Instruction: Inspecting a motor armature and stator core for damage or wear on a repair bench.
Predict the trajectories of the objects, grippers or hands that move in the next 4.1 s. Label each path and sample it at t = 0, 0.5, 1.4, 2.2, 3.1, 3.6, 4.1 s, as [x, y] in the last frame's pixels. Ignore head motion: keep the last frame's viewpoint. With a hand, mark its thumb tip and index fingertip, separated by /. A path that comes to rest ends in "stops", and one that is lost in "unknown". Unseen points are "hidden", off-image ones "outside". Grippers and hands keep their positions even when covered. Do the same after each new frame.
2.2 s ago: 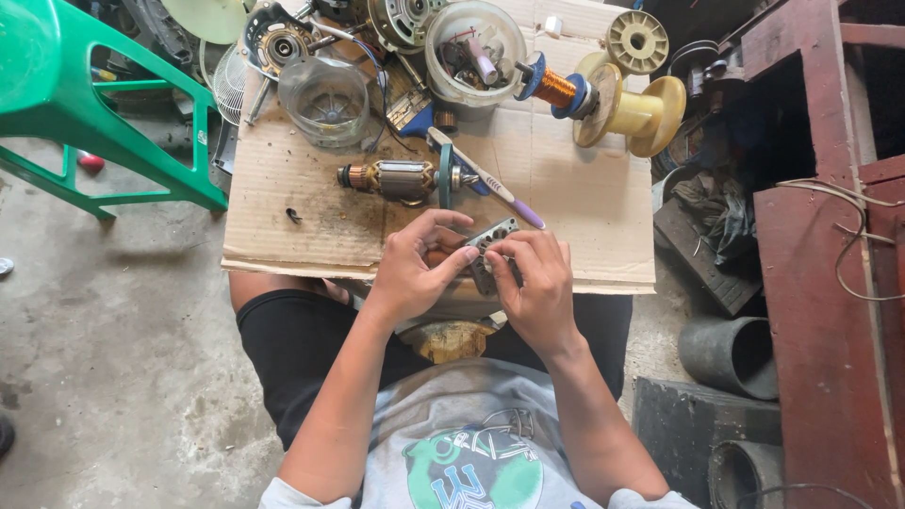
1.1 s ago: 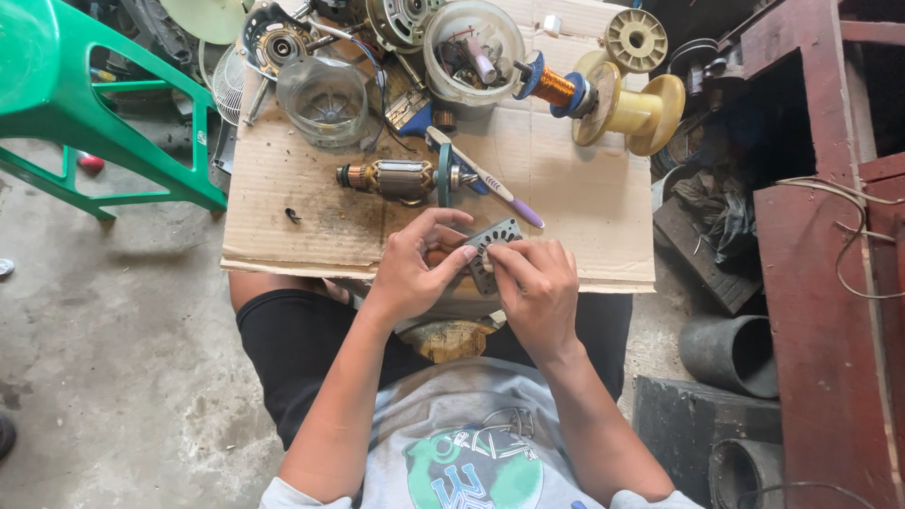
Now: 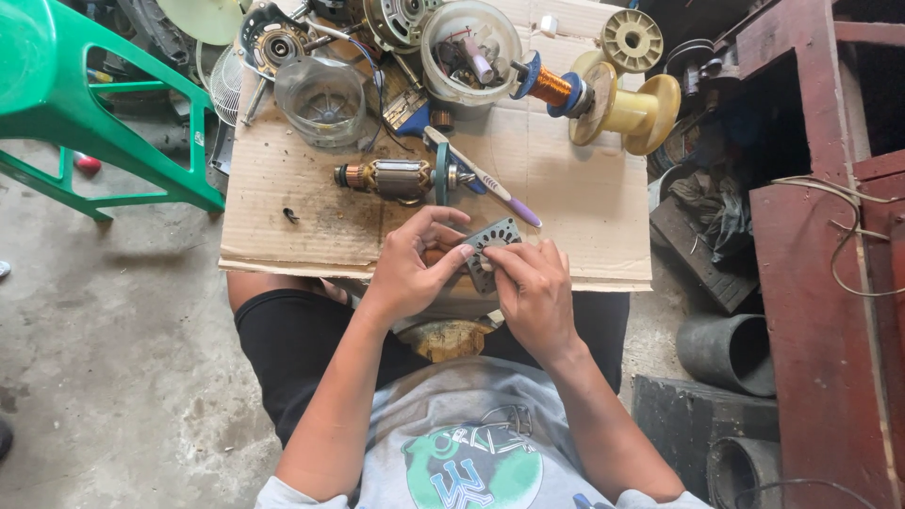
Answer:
left hand: [466, 249]/[468, 219] [469, 250]/[467, 220] [474, 258]/[482, 224] [477, 265]/[482, 231] [480, 262]/[474, 222] [479, 260]/[472, 229] [473, 256]/[476, 230]
right hand: [495, 261]/[480, 255] [496, 259]/[478, 253] [493, 267]/[482, 260] [492, 257]/[489, 262] stops

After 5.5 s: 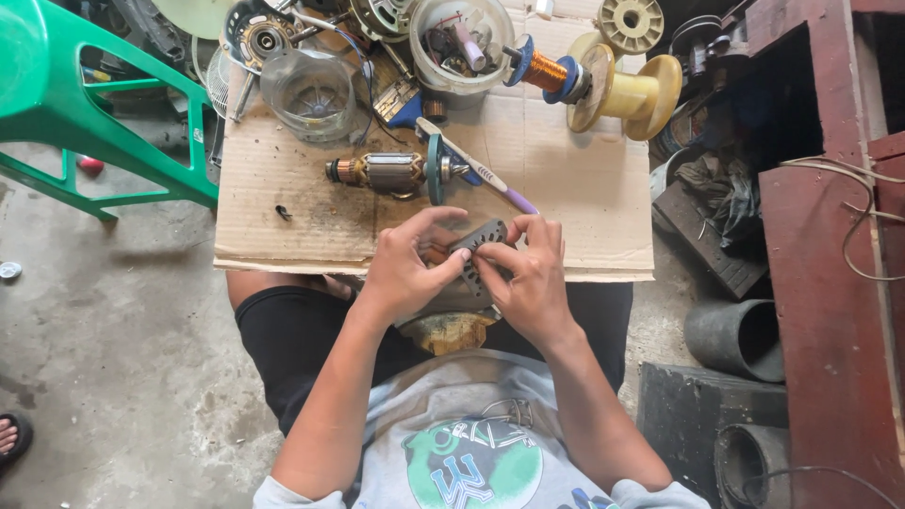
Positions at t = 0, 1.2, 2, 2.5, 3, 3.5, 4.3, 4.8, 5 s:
left hand: [468, 257]/[468, 214] [457, 260]/[473, 216] [459, 262]/[467, 224] [467, 260]/[473, 232] [474, 263]/[475, 232] [475, 256]/[474, 233] [463, 246]/[472, 222] stops
right hand: [478, 256]/[483, 262] [480, 258]/[479, 264] [478, 256]/[477, 260] [484, 253]/[483, 253] [491, 247]/[491, 246] [492, 252]/[498, 252] [487, 248]/[490, 257] [482, 251]/[489, 263] [479, 256]/[484, 267]

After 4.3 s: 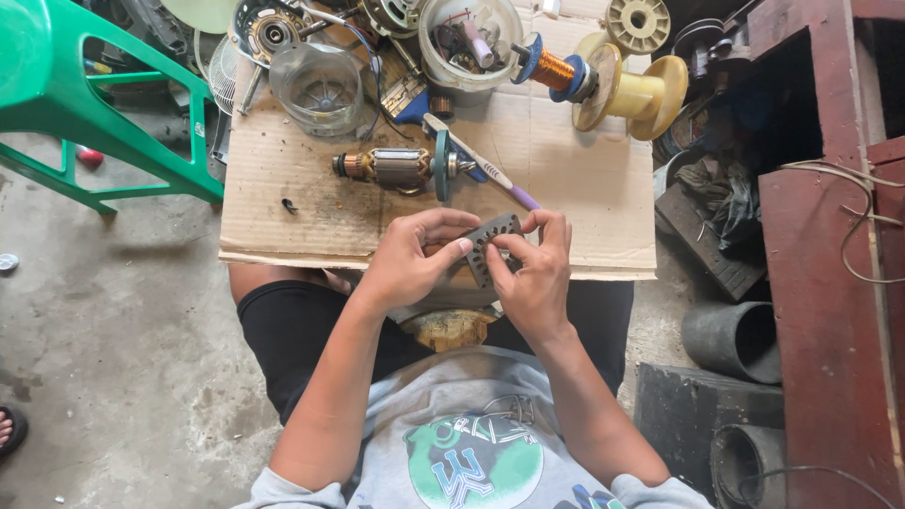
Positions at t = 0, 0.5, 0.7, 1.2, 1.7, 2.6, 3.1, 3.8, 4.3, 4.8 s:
left hand: [469, 240]/[478, 217] [474, 253]/[479, 211] [473, 253]/[480, 214] [473, 253]/[478, 210] [472, 251]/[476, 211] [474, 251]/[482, 220] [481, 264]/[486, 235] [475, 258]/[478, 239] [473, 260]/[485, 223] [472, 262]/[483, 224]
right hand: [492, 244]/[495, 253] [487, 246]/[494, 259] [484, 251]/[489, 263] [484, 252]/[488, 260] [488, 252]/[489, 259] [504, 235]/[499, 236] [499, 235]/[499, 234] [492, 233]/[490, 230] [495, 218]/[493, 215] [497, 217]/[493, 218]

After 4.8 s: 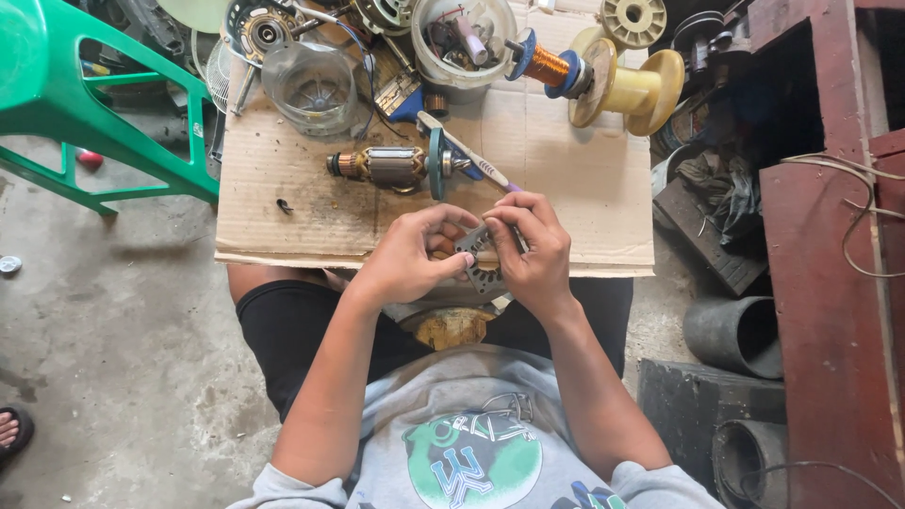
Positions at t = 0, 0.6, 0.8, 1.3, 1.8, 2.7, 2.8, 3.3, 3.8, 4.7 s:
grey slotted metal stator core: [486, 257] [488, 256] [489, 256] [485, 259] [482, 258] [475, 257] [476, 257] [474, 259] [484, 246] [472, 237]
left hand: [468, 261]/[479, 222] [468, 255]/[473, 223] [470, 252]/[474, 221] [470, 252]/[475, 222] [467, 251]/[476, 222] [463, 238]/[472, 215] stops
right hand: [492, 215]/[488, 216] [508, 237]/[502, 230] [488, 244]/[492, 207] [488, 240]/[476, 226] [479, 239]/[476, 226] [475, 230]/[487, 230] [474, 228]/[492, 231] [475, 236]/[481, 234] [481, 227]/[490, 239] [478, 226]/[482, 225]

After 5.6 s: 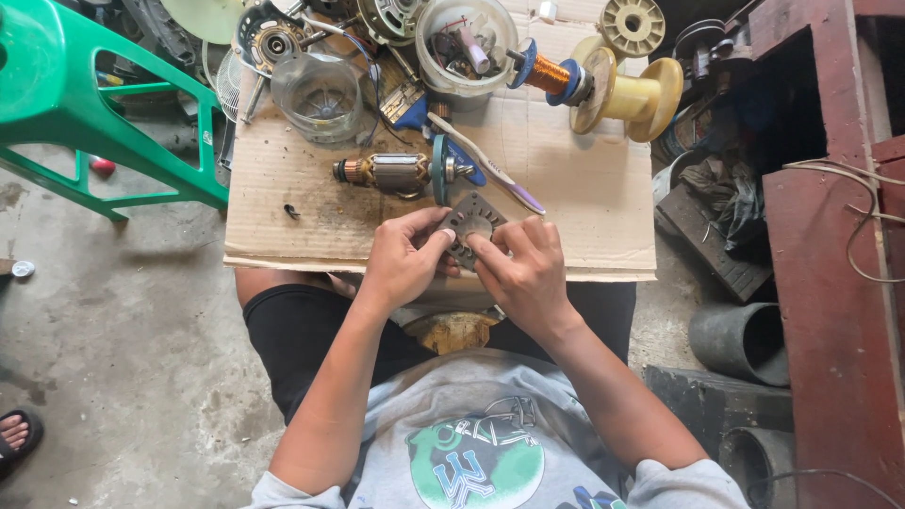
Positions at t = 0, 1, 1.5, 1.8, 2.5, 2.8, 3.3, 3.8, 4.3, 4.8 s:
right hand: [483, 245]/[473, 241] [470, 243]/[468, 240] [474, 239]/[470, 237] [479, 231]/[473, 232] [468, 231]/[468, 231] [467, 230]/[467, 228] [464, 229]/[475, 228] [457, 228]/[468, 228] [466, 234]/[471, 244] [463, 234]/[467, 242]

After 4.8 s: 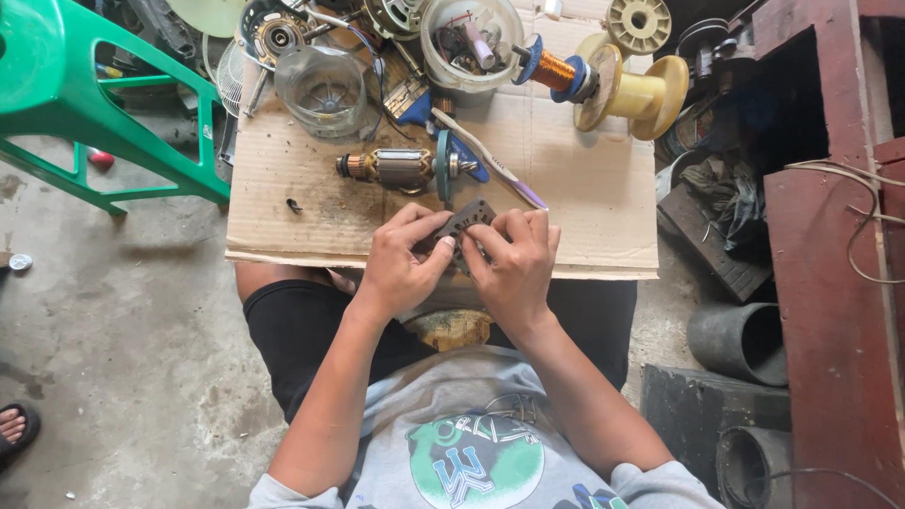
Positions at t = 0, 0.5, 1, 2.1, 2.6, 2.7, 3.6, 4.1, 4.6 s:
left hand: [451, 242]/[455, 216] [452, 244]/[457, 218] [452, 244]/[457, 216] [455, 252]/[458, 215] [456, 257]/[457, 219] stops
right hand: [468, 231]/[472, 239] [467, 234]/[471, 245] [469, 238]/[471, 247] [466, 250]/[466, 249] [466, 251]/[463, 250] [462, 252]/[457, 250] [469, 252]/[464, 252] [467, 254]/[460, 251] [473, 244]/[467, 245]

